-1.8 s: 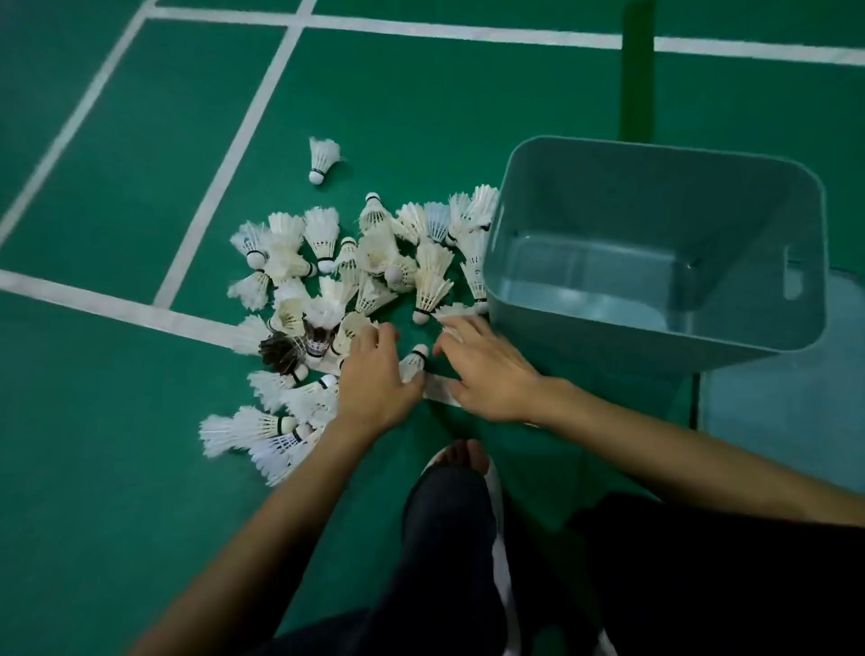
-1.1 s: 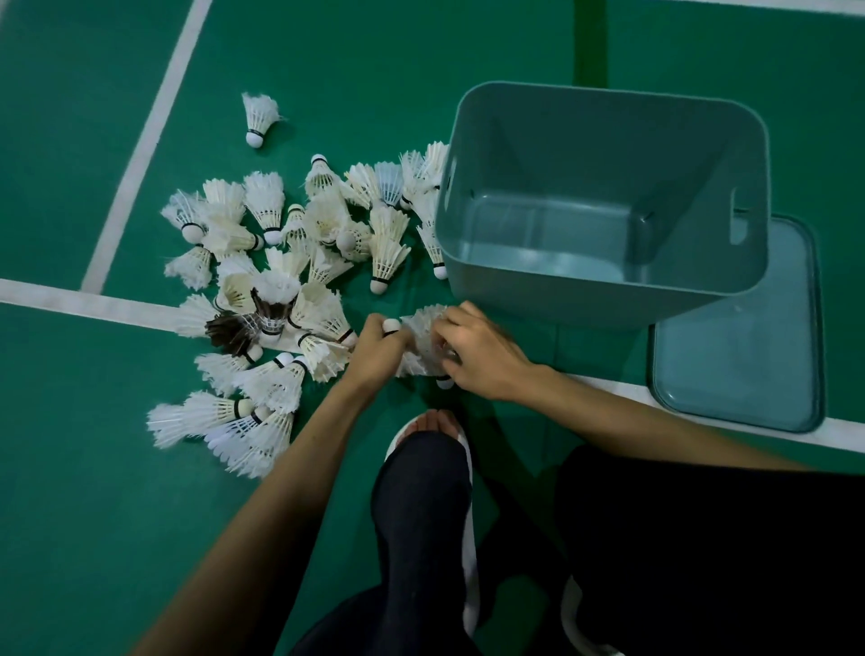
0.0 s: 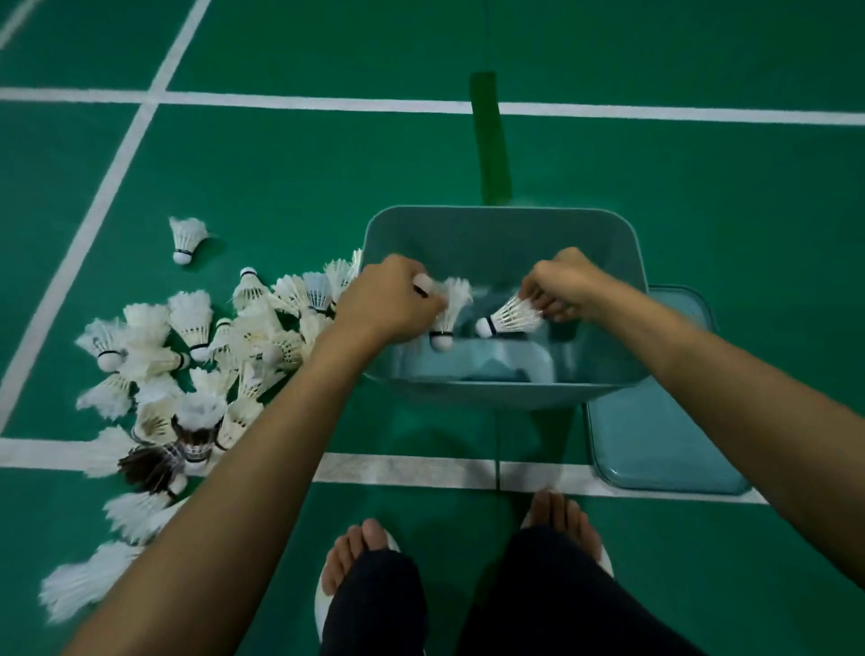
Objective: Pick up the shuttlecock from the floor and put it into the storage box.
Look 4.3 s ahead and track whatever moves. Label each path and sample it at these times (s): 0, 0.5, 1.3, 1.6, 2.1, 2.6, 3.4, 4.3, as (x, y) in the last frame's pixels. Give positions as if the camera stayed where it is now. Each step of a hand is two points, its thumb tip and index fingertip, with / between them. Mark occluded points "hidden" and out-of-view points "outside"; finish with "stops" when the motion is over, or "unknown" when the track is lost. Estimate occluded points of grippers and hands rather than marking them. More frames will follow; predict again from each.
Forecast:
white feather shuttlecock: (511, 318) (419, 303) (413, 304) stops
white feather shuttlecock: (450, 311) (459, 373) (492, 302) (458, 304) hidden hidden hidden (429, 304)
white feather shuttlecock: (424, 287) (431, 294) (440, 303) (412, 372) (449, 294) (475, 270) (460, 294) (459, 299)
left hand: (440, 294)/(422, 301) (465, 359)/(449, 350) (442, 342)/(429, 319) (433, 367)/(425, 349) (458, 314)/(444, 319) (464, 243)/(473, 277) (443, 315)/(443, 314) (272, 434)/(210, 423)
right hand: (522, 298)/(531, 304) (435, 290)/(439, 294) (502, 301)/(509, 310) (463, 301)/(469, 301) (471, 269)/(476, 284) (497, 242)/(491, 263) (474, 274)/(464, 281) (306, 403)/(298, 372)

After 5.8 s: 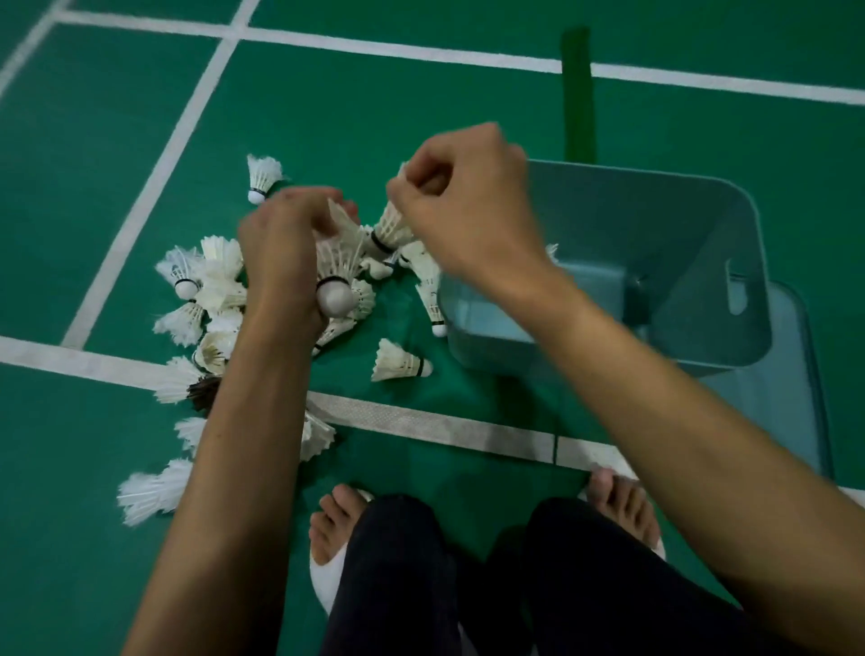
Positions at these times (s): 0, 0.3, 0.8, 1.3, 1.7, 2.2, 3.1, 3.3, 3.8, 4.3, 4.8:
white feather shuttlecock: (393, 225) (601, 215) (565, 266) (554, 266) stops
white feather shuttlecock: (338, 268) (505, 239) (500, 309) (532, 285) (557, 268) (555, 267) (495, 313) (496, 309) (577, 255) (616, 277) (592, 272)
white feather shuttlecock: hidden hidden hidden (549, 300) (595, 275) (594, 287) (571, 268) stops
left hand: (332, 231)/(346, 206) (525, 203)/(542, 198) (518, 298)/(516, 296) (551, 266)/(557, 269) (561, 250)/(573, 245) (568, 255)/(582, 254) (515, 294)/(513, 295) (517, 286)/(510, 287) (593, 220)/(591, 210) (506, 287)/(505, 288) (504, 282)/(505, 286)
right hand: (401, 182)/(403, 205) (633, 179)/(629, 194) (582, 262)/(586, 256) (593, 233)/(594, 242) (583, 263)/(591, 276) (584, 275)/(564, 225) (577, 260)/(573, 254) (588, 245)/(589, 258) (586, 248)/(589, 228) (634, 265)/(639, 260) (600, 262)/(592, 258)

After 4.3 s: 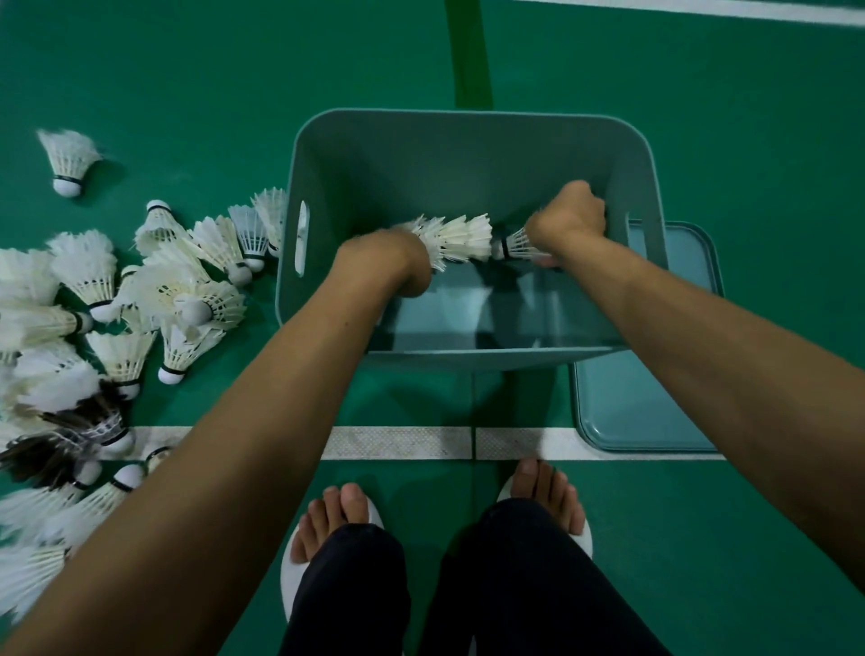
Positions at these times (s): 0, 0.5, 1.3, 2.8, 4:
white feather shuttlecock: (522, 245) (494, 241) stops
white feather shuttlecock: (306, 392) (306, 392) (306, 392) (405, 211) (528, 232)
white feather shuttlecock: hidden hidden (164, 349) (244, 173) (434, 322)
left hand: (396, 272)/(398, 272) (393, 266)/(400, 268) (178, 398)/(178, 377) (174, 197)/(190, 169) (424, 292)/(430, 290)
right hand: (540, 229)/(546, 221) (504, 228)/(492, 226) (236, 396)/(228, 399) (388, 228)/(439, 252) (550, 208)/(559, 204)

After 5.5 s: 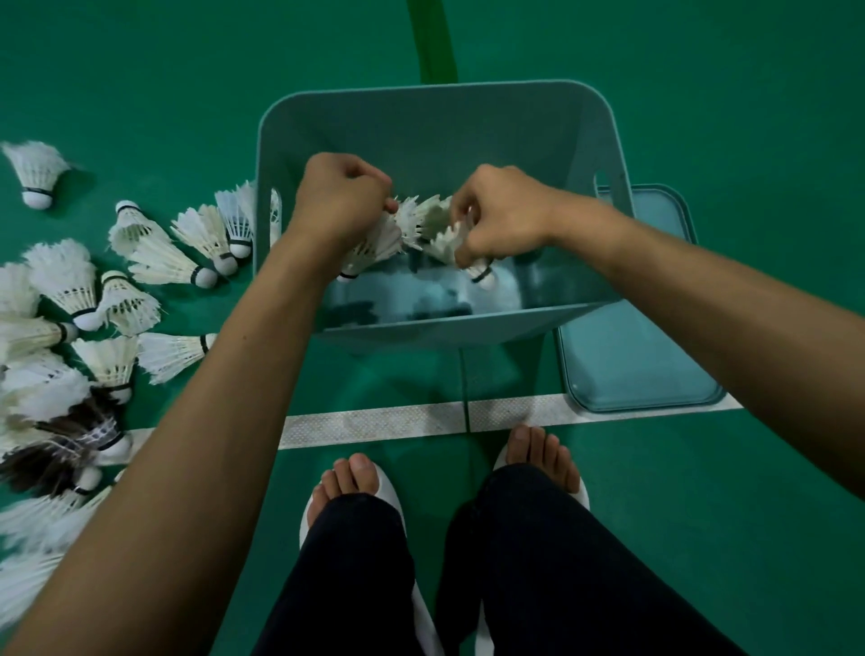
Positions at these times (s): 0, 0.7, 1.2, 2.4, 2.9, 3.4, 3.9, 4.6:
white feather shuttlecock: (462, 254) (385, 275) (367, 276) hidden (371, 275) stops
white feather shuttlecock: (372, 246) (368, 195) hidden (394, 278) (383, 276) stops
white feather shuttlecock: (173, 354) (173, 354) (173, 354) (173, 354) (173, 354) (173, 354) (155, 337) (59, 275)
black feather shuttlecock: (100, 427) (100, 427) (100, 427) (100, 427) (100, 427) hidden hidden (79, 318)
left hand: (372, 191)/(391, 193) (329, 166)/(354, 143) (335, 179)/(357, 161) (360, 271)/(366, 277) (338, 235)/(374, 205) (103, 395)/(103, 373) (120, 384)/(48, 377) outside
right hand: (458, 260)/(462, 242) (379, 264)/(395, 267) (369, 255)/(379, 263) (408, 266)/(400, 271) (419, 227)/(425, 230) (107, 351)/(141, 369) (190, 377)/(157, 322) (73, 256)/(76, 254)

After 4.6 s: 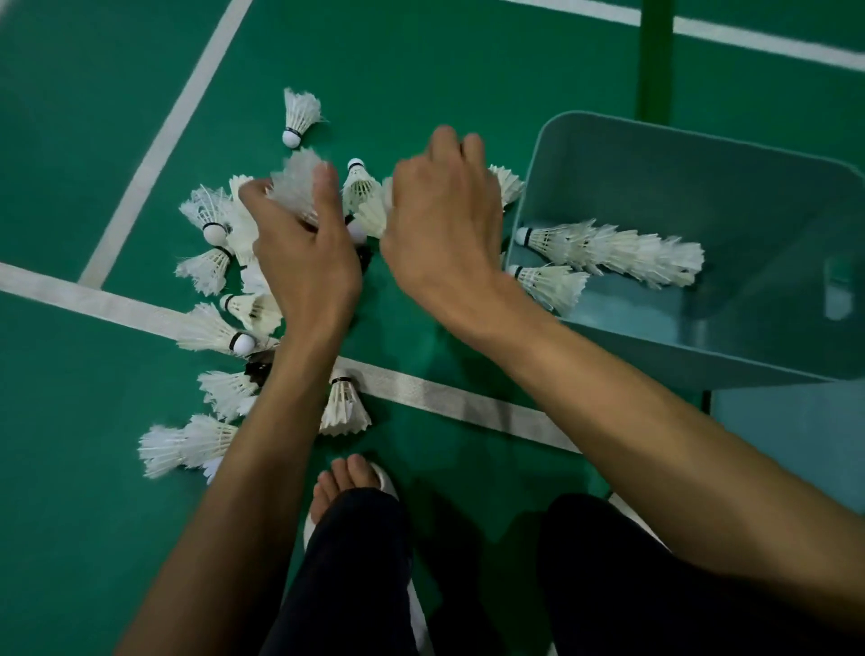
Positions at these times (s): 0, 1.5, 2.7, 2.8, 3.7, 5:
white feather shuttlecock: (377, 210) (589, 284) stops
white feather shuttlecock: (299, 183) hidden (618, 288) (606, 288) stops
black feather shuttlecock: (354, 246) (551, 298) (532, 300) (531, 299) (684, 270) (631, 303)
left hand: (316, 159)/(294, 187) (607, 264)/(586, 283) (554, 272)/(559, 278) (554, 273)/(559, 278) (664, 191)/(654, 208) (615, 230)/(625, 233)
right hand: (398, 198)/(400, 198) (621, 256)/(616, 254) (642, 286)/(633, 286) (636, 287)/(624, 287) (690, 262)/(704, 263) (693, 236)/(697, 255)

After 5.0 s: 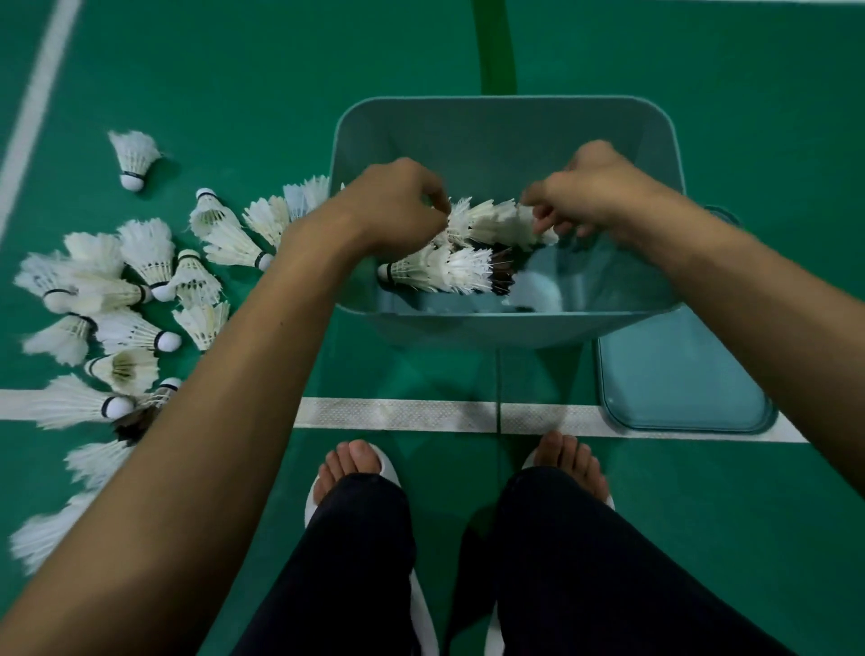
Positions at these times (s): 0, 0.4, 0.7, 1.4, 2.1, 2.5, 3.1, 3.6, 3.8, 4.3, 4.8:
white feather shuttlecock: hidden hidden (292, 249) (324, 253) (231, 334) (243, 272) (573, 259) (527, 264) (527, 277) (552, 270) (540, 277)
bunch of white shuttlecocks: (197, 300) (197, 300) (197, 300) (214, 287) (143, 260) (195, 172) (475, 216) (457, 233) (454, 237) (456, 238) (453, 296)
left hand: (436, 211)/(454, 211) (217, 243)/(208, 233) (226, 330)/(159, 330) (224, 284)/(199, 280) (137, 230)/(127, 244) (147, 120)/(142, 147) (507, 183)/(455, 183) (479, 221)/(436, 217) (470, 222)/(428, 213) (471, 225)/(431, 215) (493, 305)/(511, 253)
right hand: (522, 199)/(534, 216) (266, 209)/(276, 234) (227, 323)/(236, 331) (322, 314)/(312, 280) (241, 312)/(240, 303) (238, 243)/(252, 216) (574, 209)/(589, 190) (530, 256)/(531, 233) (533, 270)/(544, 253) (570, 261)/(574, 255) (561, 272)/(556, 258)

